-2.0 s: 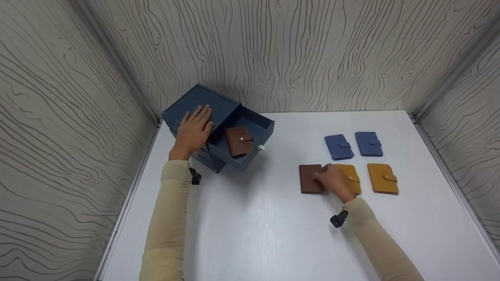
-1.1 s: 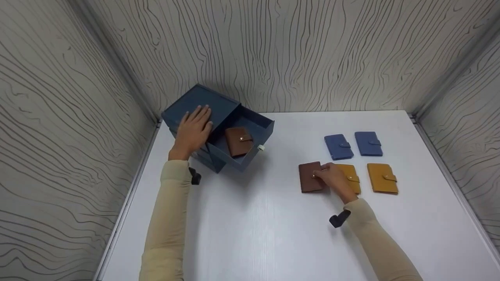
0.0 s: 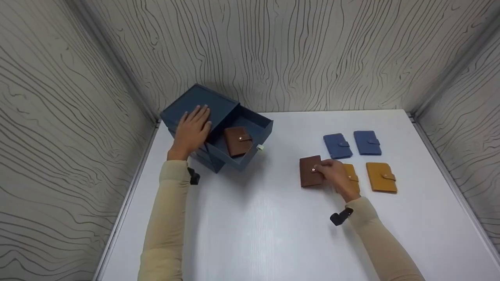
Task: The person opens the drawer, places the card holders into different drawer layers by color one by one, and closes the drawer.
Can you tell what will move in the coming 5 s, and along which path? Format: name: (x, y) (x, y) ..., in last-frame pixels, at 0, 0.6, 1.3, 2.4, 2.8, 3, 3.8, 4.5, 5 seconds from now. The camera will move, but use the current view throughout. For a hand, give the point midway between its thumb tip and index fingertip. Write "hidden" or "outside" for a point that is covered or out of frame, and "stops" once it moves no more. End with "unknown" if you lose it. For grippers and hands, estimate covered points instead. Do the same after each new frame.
brown card holder: (312, 171) (310, 167) (310, 160) (308, 149) (307, 145) (307, 144) (304, 138) (303, 131) (300, 127)
right hand: (323, 171) (322, 167) (322, 161) (320, 148) (320, 145) (320, 143) (318, 137) (315, 130) (312, 127)

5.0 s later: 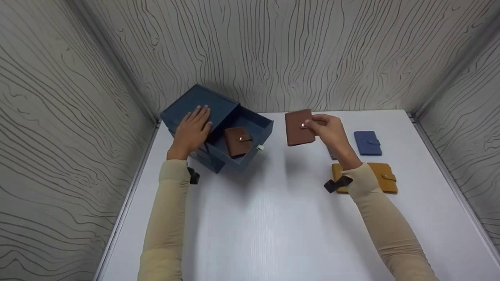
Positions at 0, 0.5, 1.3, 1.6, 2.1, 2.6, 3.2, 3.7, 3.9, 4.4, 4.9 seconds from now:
brown card holder: (300, 127) (292, 121) (280, 116) (277, 115) (273, 115) (268, 117) (259, 120) (254, 123) (252, 122) (248, 122) (246, 125)
right hand: (313, 127) (305, 121) (292, 116) (289, 115) (284, 115) (280, 117) (272, 118) (266, 121) (265, 120) (259, 121) (257, 122)

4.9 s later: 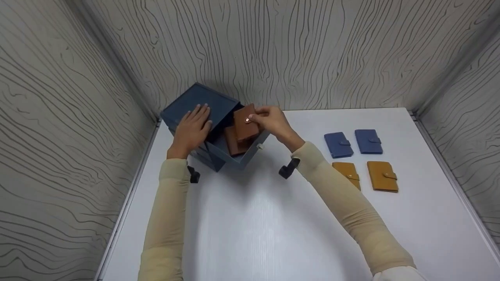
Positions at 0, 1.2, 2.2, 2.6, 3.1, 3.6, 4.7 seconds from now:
right hand: (258, 121) (265, 123) (274, 128) (277, 132) (275, 141) (270, 149) (264, 154)

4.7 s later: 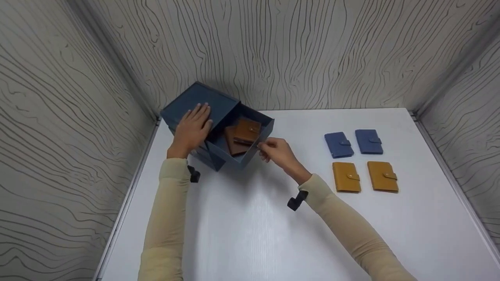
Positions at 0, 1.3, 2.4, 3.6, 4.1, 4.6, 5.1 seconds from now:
dark blue drawer with white tab: (242, 136) (236, 132) (229, 127) (225, 125) stops
right hand: (265, 154) (254, 147) (240, 139) (233, 137) (232, 136) (237, 135) (241, 144)

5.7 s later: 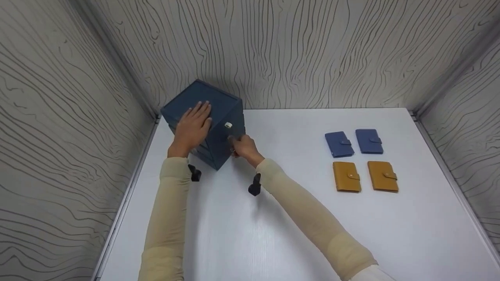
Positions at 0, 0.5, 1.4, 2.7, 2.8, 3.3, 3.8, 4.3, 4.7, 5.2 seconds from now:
dark blue drawer with white tab: (227, 139) (227, 139) (232, 139) (236, 141) (236, 141) (238, 142) (240, 143) (242, 144) stops
right hand: (237, 148) (238, 148) (244, 152) (252, 157) (253, 157) (257, 160) (261, 162) (265, 164) (268, 166) (271, 167)

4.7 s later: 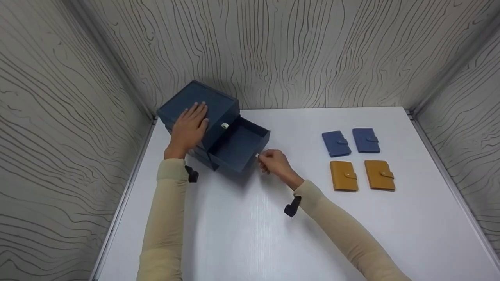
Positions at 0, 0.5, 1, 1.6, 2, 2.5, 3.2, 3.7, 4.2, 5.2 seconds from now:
right hand: (265, 166) (268, 167) (268, 168) (269, 169) (270, 169) (272, 168) (284, 159) (297, 155) (309, 149) (327, 140)

